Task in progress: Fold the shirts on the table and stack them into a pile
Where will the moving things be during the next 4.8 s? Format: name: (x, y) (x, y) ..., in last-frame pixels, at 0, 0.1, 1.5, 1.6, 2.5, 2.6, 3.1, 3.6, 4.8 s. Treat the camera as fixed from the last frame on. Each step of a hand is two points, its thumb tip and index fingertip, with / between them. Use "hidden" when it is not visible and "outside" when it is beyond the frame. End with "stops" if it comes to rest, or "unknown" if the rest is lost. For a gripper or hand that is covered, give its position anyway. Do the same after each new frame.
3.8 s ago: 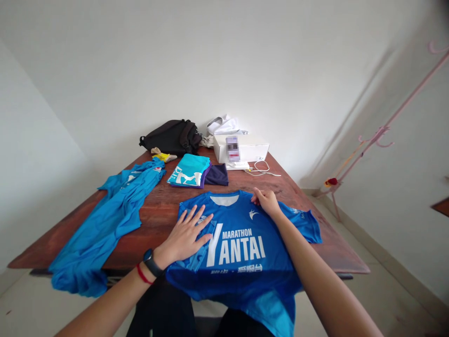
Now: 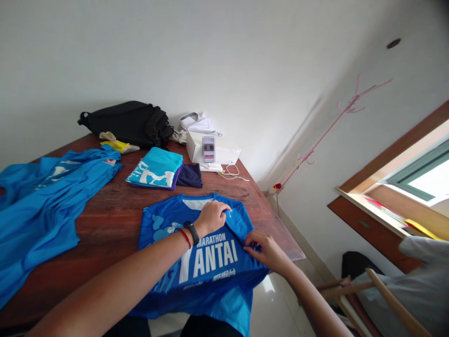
left hand: (222, 213)/(231, 213) (221, 213)/(229, 216) (229, 215)/(229, 218) (229, 215)/(229, 219) (234, 187)/(238, 193) (225, 195)/(226, 197) (154, 215)/(148, 209) (186, 228)/(187, 223) (187, 230)/(189, 212)
right hand: (245, 248)/(246, 249) (246, 250)/(246, 251) (256, 231)/(259, 235) (252, 221)/(253, 223) (238, 197)/(237, 196) (238, 198)/(238, 196) (234, 203)/(237, 198) (233, 207)/(234, 200) (228, 223)/(227, 198)

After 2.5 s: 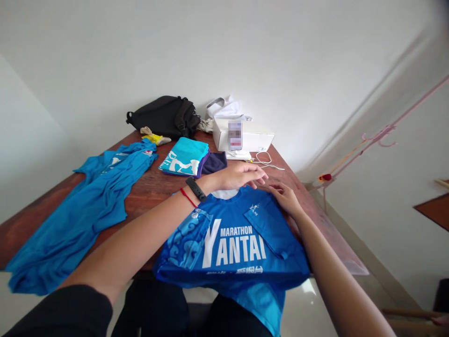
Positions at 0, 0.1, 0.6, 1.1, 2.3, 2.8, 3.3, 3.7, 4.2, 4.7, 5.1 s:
left hand: (261, 175)/(266, 182) (250, 184)/(251, 187) (181, 200)/(177, 194) (208, 215)/(209, 210) (211, 217)/(213, 200) (205, 204)/(206, 192) (184, 190)/(179, 192) (185, 193)/(181, 190) (182, 195)/(180, 192) (182, 191)/(179, 189) (182, 186)/(176, 189)
right hand: (269, 187)/(268, 186) (268, 188)/(268, 186) (264, 194)/(267, 188) (262, 198)/(264, 190) (255, 214)/(255, 188) (258, 201)/(259, 186) (268, 191)/(268, 192) (267, 193)/(267, 194) (267, 194)/(272, 198) (269, 192)/(272, 196) (270, 189)/(272, 193)

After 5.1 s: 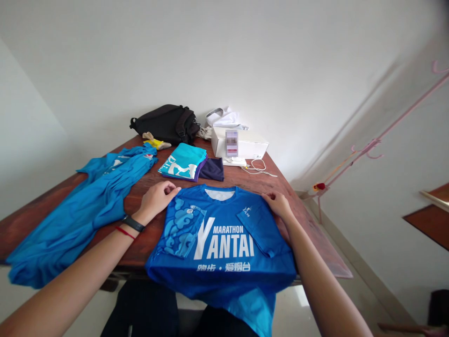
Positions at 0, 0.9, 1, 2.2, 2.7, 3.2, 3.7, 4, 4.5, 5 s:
blue Yantai Marathon T-shirt: (222, 245) (216, 251) (217, 250) (208, 252) (208, 248) (208, 246) (209, 250) (209, 249) (206, 253) (206, 253)
left hand: (179, 188)/(174, 191) (164, 182)/(162, 194) (164, 182)/(161, 194) (257, 273)/(238, 271) (244, 254)/(238, 262) (240, 252)/(232, 260) (230, 290)/(220, 287) (225, 279)/(222, 275) (223, 302)/(220, 306) (223, 296)/(223, 292)
right hand: (263, 194)/(265, 199) (295, 269)/(293, 269) (301, 300)/(286, 283) (262, 244)/(250, 247) (258, 261)/(250, 247) (231, 305)/(220, 274) (235, 281)/(228, 268) (231, 273)/(225, 258) (237, 299)/(228, 284) (242, 281)/(237, 280)

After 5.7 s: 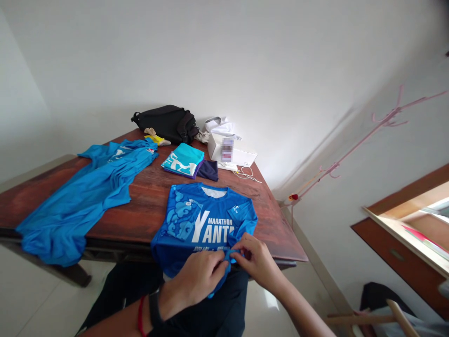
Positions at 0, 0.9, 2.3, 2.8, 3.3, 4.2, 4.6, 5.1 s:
blue Yantai Marathon T-shirt: (206, 234) (205, 233) (210, 255) (212, 250) (214, 244) (211, 227) stops
left hand: (226, 259)/(222, 271) (191, 256)/(196, 254) outside/(148, 322) unknown
right hand: (232, 253)/(232, 255) (245, 234)/(248, 241) (329, 324)/(322, 331) unknown

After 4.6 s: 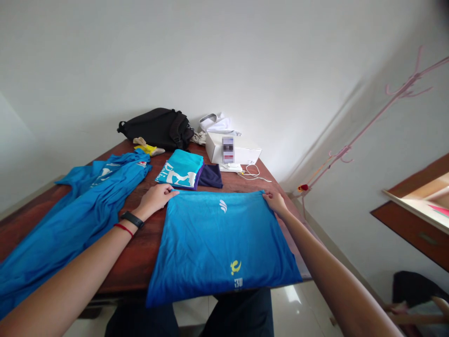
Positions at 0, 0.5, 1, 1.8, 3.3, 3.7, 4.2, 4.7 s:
blue Yantai Marathon T-shirt: (222, 243) (221, 243) (219, 241) (222, 243) (225, 254) (232, 269) (230, 280) (218, 239)
left hand: (180, 192)/(173, 196) (177, 189)/(170, 194) (152, 323)/(142, 295) (151, 312)/(142, 315) (113, 316)/(121, 301) (84, 299)/(96, 282) (140, 186)/(143, 181) (172, 181)/(171, 184)
right hand: (263, 195)/(263, 197) (269, 201)/(271, 200) (304, 291)/(299, 276) (307, 272)/(312, 278) (336, 302)/(324, 288) (382, 301)/(361, 285) (335, 207)/(325, 205) (261, 191)/(263, 197)

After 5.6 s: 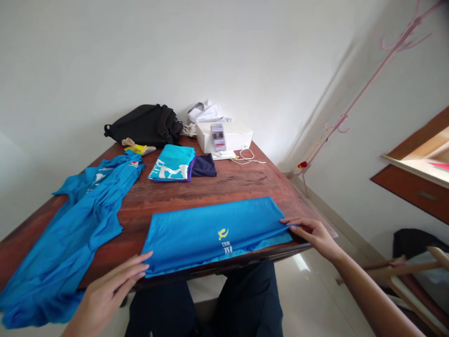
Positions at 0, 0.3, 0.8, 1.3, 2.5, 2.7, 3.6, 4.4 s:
blue Yantai Marathon T-shirt: (216, 234) (217, 236) (217, 238) (218, 236) (217, 233) (217, 234) (216, 236) (204, 234)
left hand: (140, 278)/(148, 268) (129, 290)/(149, 276) (139, 285)/(148, 266) (193, 265)/(196, 231) (216, 264)/(222, 236) (205, 259)/(224, 237) (257, 241)/(252, 219) (174, 242)/(163, 220)
right hand: (291, 227)/(285, 228) (293, 235)/(285, 231) (296, 242)/(284, 233) (270, 215)/(263, 207) (260, 209)/(264, 207) (261, 208)/(270, 206) (239, 200)/(240, 200) (180, 203)/(187, 206)

